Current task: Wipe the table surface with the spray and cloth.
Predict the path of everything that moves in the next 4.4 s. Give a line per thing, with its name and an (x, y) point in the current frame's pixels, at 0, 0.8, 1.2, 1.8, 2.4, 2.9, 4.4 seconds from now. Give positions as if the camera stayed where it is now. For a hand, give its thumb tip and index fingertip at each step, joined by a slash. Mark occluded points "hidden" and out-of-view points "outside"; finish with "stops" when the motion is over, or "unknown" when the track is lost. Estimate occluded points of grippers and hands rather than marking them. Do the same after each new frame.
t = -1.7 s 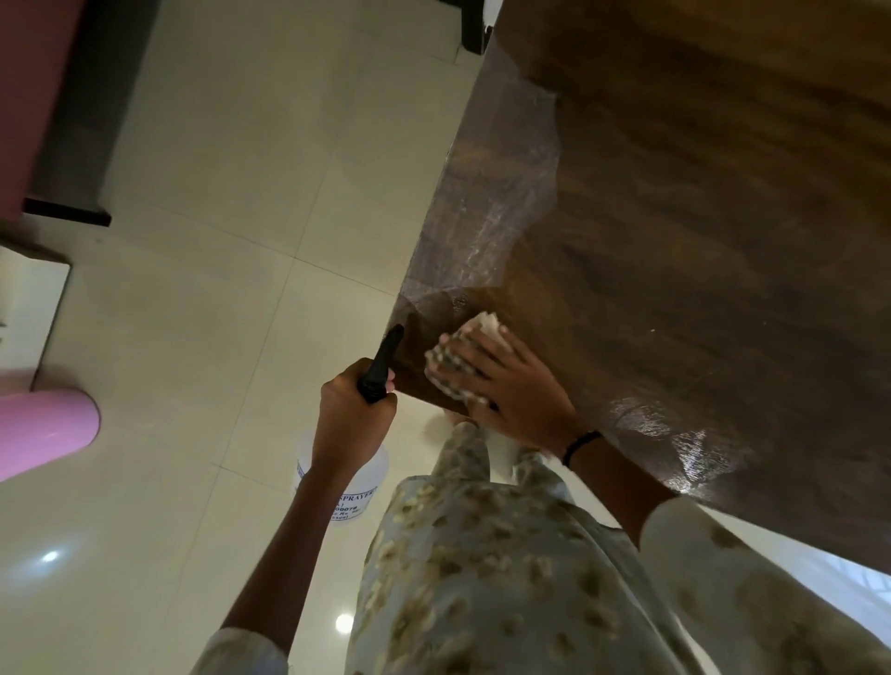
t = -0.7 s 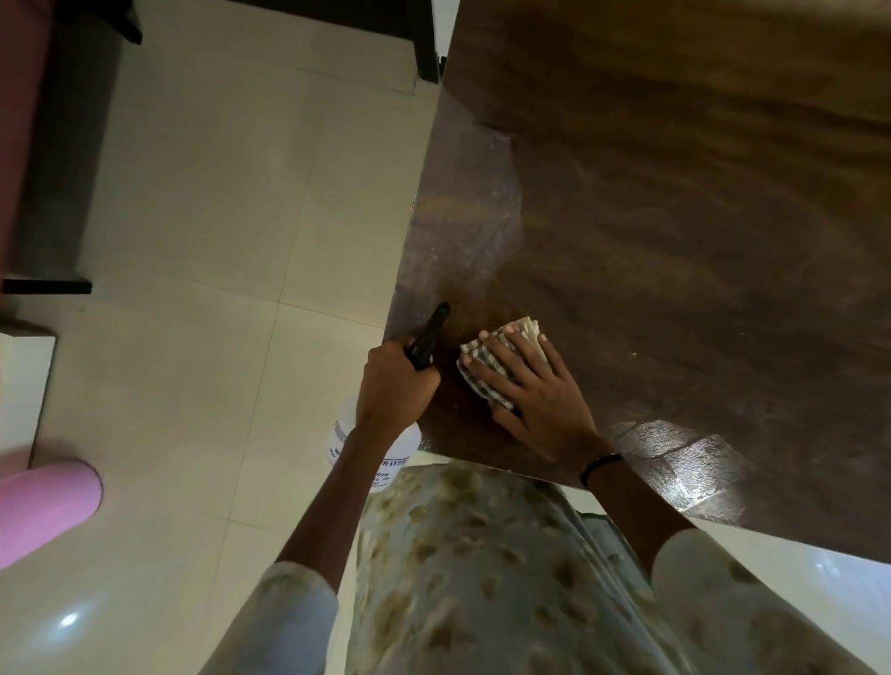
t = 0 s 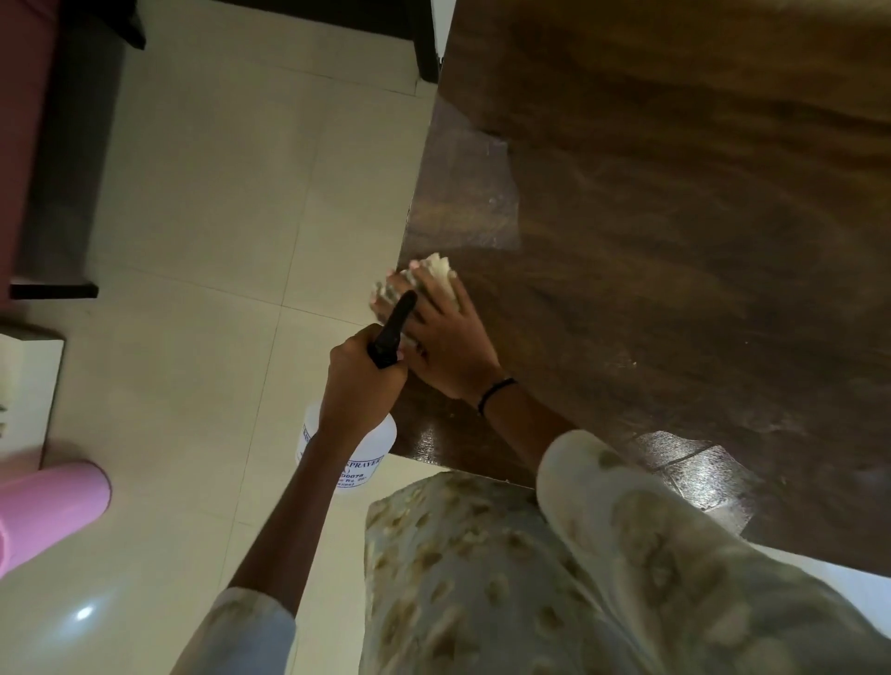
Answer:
white spray bottle with black trigger: (354, 425) (376, 387) (413, 335) (378, 312) (367, 317) (375, 323) (449, 467)
folded checkered cloth: (415, 292) (490, 306) (538, 278) (536, 227) (430, 201) (558, 126) (549, 403)
left hand: (398, 354)/(396, 351) (427, 320)/(431, 317) (463, 260)/(464, 262) (421, 226)/(422, 230) (406, 245)/(412, 243) (418, 248)/(424, 240) (503, 414)/(522, 406)
right hand: (401, 337)/(391, 303) (492, 347)/(466, 302) (528, 317)/(511, 266) (525, 268)/(508, 219) (424, 250)/(407, 217) (530, 157)/(531, 104) (531, 445)/(522, 395)

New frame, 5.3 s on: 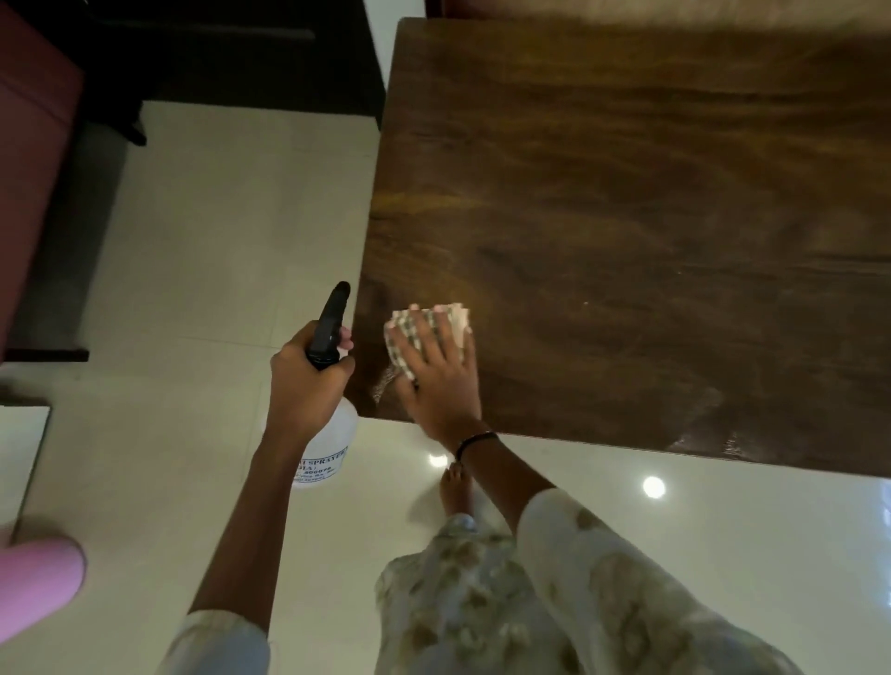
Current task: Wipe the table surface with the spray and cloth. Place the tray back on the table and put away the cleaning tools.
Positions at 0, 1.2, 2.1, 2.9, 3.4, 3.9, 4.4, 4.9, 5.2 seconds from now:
white spray bottle with black trigger: (315, 420) (382, 341) (389, 342) stops
folded checkered cloth: (426, 341) (466, 353) stops
left hand: (344, 364)/(351, 341) (413, 322)/(372, 281) (538, 401)/(526, 399) outside outside outside outside outside outside
right hand: (403, 374)/(400, 329) (424, 376)/(441, 333) (714, 363)/(700, 321) unknown

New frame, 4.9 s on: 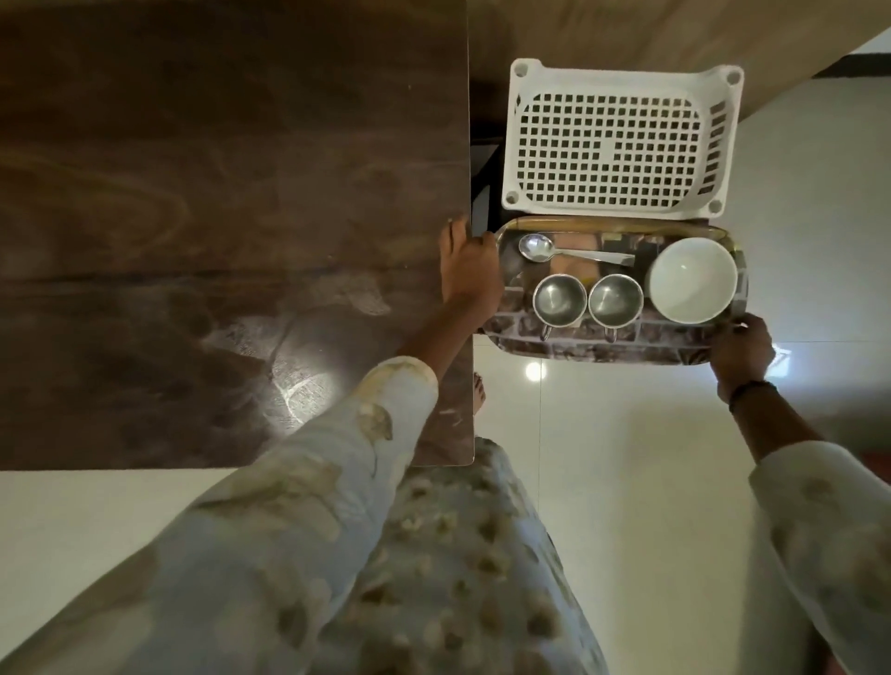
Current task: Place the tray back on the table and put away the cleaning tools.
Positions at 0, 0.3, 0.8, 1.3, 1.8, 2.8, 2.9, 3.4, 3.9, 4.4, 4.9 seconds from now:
brick-patterned tray with cups, bowl and spoon: (615, 291) (618, 295) (602, 298) (309, 274) (35, 279) (19, 275) (23, 275) (10, 273) stops
left hand: (493, 254)/(491, 243) (498, 251)/(498, 242) (452, 244)/(457, 224) (115, 265)/(102, 260) outside outside outside outside outside outside outside
right hand: (730, 326)/(737, 318) (727, 333)/(734, 327) (722, 333)/(728, 338) (436, 306)/(447, 302) (143, 307)/(163, 302) (96, 294)/(144, 294) (110, 295)/(145, 292) (113, 295)/(147, 289) (96, 318)/(117, 300) outside outside

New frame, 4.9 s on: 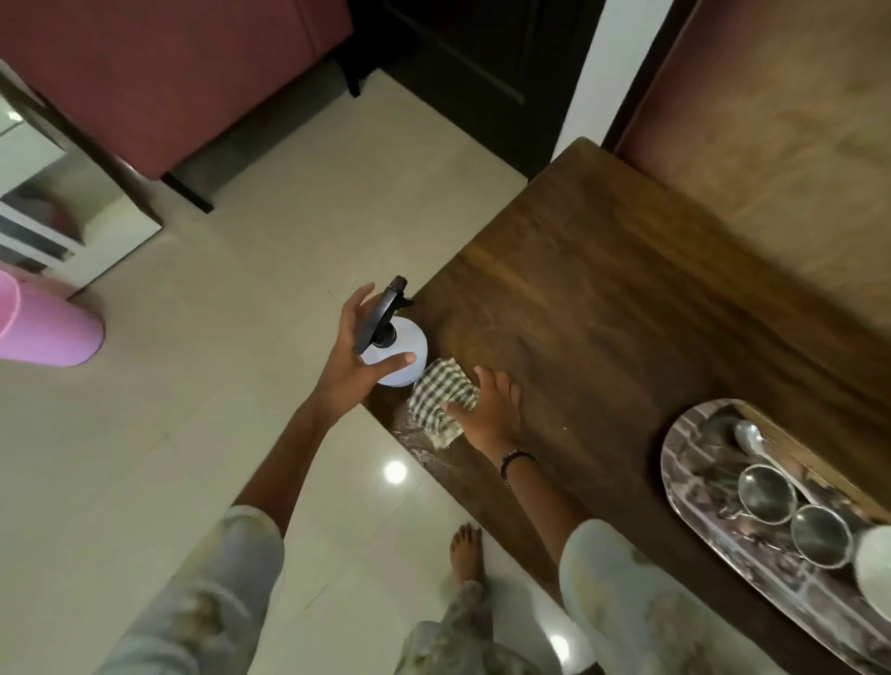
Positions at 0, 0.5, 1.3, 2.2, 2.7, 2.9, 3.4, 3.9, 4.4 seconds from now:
white spray bottle with black trigger: (393, 345) (403, 362) outside outside outside outside outside outside outside
folded checkered cloth: (444, 401) (457, 410) outside outside outside outside outside outside outside
left hand: (413, 359)/(378, 292) (417, 346)/(410, 305) outside outside outside outside outside outside outside
right hand: (447, 401)/(479, 367) (454, 408)/(473, 382) outside outside outside outside outside outside outside

